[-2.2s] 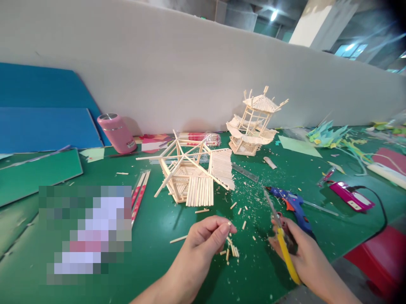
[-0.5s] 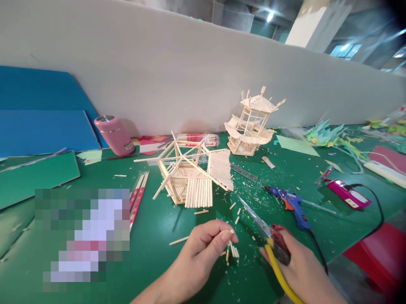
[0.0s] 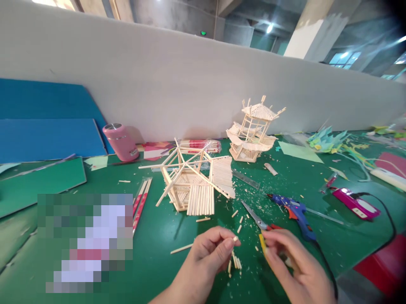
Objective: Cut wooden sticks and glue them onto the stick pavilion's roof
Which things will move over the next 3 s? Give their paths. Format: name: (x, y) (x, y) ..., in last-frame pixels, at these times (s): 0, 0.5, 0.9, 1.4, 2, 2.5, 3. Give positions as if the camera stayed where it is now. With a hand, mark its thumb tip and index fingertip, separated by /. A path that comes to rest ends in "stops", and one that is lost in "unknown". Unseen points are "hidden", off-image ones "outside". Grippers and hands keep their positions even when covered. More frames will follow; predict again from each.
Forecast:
blue hot glue gun: (294, 209) (294, 209) (293, 207) (296, 193) (272, 202) (264, 200) (263, 201)
short wooden stick: (235, 240) (238, 239) (230, 229) (227, 227) (224, 224) (220, 221) (220, 221)
left hand: (235, 238)/(239, 250) (241, 250)/(237, 260) (234, 236)/(232, 248) (231, 232)/(229, 246) (227, 229)/(227, 243) (224, 225)/(224, 239) (224, 226)/(224, 241)
right hand: (268, 249)/(264, 236) (244, 229)/(239, 233) (297, 219)/(300, 212) (304, 202)/(296, 204) (272, 227)/(269, 215) (265, 223)/(262, 209) (265, 225)/(260, 210)

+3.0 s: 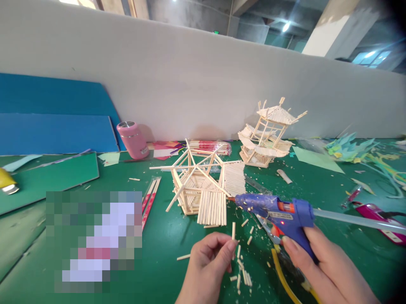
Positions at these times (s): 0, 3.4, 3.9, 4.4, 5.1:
blue hot glue gun: (285, 217) hidden hidden hidden (301, 222)
left hand: (238, 239)/(237, 255) (241, 243)/(239, 261) (241, 243)/(239, 261) (242, 243)/(240, 261) (244, 247)/(242, 263)

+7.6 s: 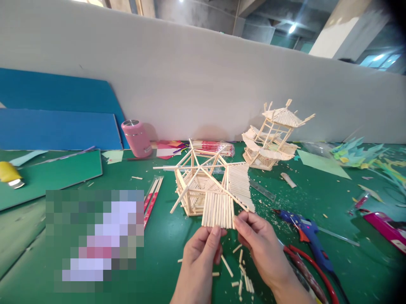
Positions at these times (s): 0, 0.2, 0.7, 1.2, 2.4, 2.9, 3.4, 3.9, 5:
longer wooden stick: (180, 261) (180, 261) (180, 261) (180, 261) (206, 259) (238, 278) (254, 254) (250, 248) (252, 246)
left hand: (218, 227)/(227, 237) (218, 226)/(227, 236) (219, 225)/(228, 236) (219, 226)/(227, 236) (188, 265)/(191, 270) (224, 285)/(228, 299) (250, 261)/(243, 270) (249, 250)/(247, 261) (252, 249)/(249, 265)
right hand: (234, 218)/(238, 232) (233, 218)/(238, 232) (233, 216)/(238, 231) (233, 215)/(238, 231) (273, 261)/(266, 246) unknown

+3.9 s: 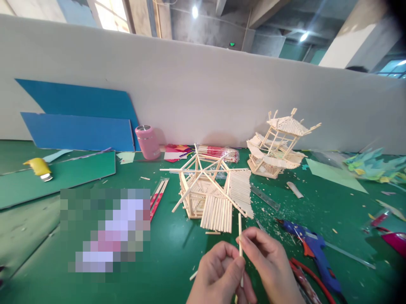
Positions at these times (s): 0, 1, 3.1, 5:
scissors with red and yellow handles: (297, 269) (297, 269) hidden (291, 276)
longer wooden stick: (241, 249) (244, 251) (205, 254) (236, 277)
left hand: (244, 254)/(242, 266) (247, 254)/(245, 270) (203, 255)/(214, 264) (233, 282)/(236, 294)
right hand: (240, 238)/(242, 253) (309, 263)/(311, 257) unknown

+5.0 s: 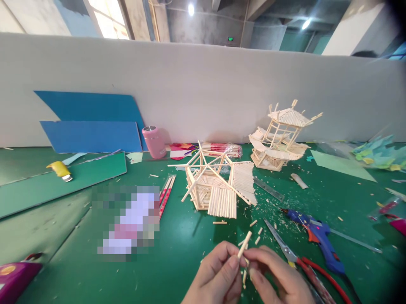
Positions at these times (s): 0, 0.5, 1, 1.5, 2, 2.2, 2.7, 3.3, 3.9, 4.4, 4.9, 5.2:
longer wooden stick: (241, 252) (245, 246) (243, 229) (239, 223) (238, 222) (238, 222) (238, 221) (238, 221) (238, 221) (235, 242) (233, 245) (229, 243)
left hand: (238, 256)/(242, 268) (249, 244)/(251, 266) (247, 228)/(250, 248) (243, 223)/(246, 240) (243, 221)/(245, 238) (242, 220)/(245, 237) (240, 220)/(244, 234) (240, 219)/(246, 228) (240, 217)/(246, 227) (238, 240)/(241, 254) (238, 250)/(237, 273) (231, 246)/(236, 258)

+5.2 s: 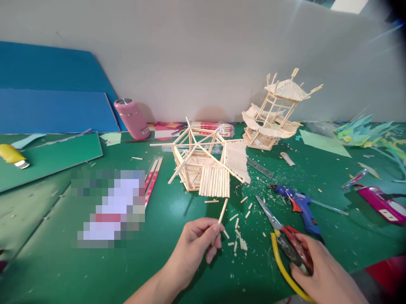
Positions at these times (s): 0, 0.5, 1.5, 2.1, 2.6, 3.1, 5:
scissors with red and yellow handles: (281, 230) (273, 262) (251, 262) (244, 254) (244, 257) (243, 261) hidden
longer wooden stick: (220, 221) (221, 223) (224, 229) (221, 225) (221, 224) (220, 226) (218, 235)
left hand: (223, 225)/(227, 235) (223, 226)/(227, 236) (221, 233)/(226, 252) (218, 230)/(224, 241) (220, 230)/(224, 237) (219, 230)/(220, 242) (213, 239)/(218, 251)
right hand: (295, 260)/(293, 236) (283, 284)/(277, 248) (261, 285)/(258, 241) (254, 279)/(245, 245) (256, 279)/(246, 250) (257, 284)/(248, 253) unknown

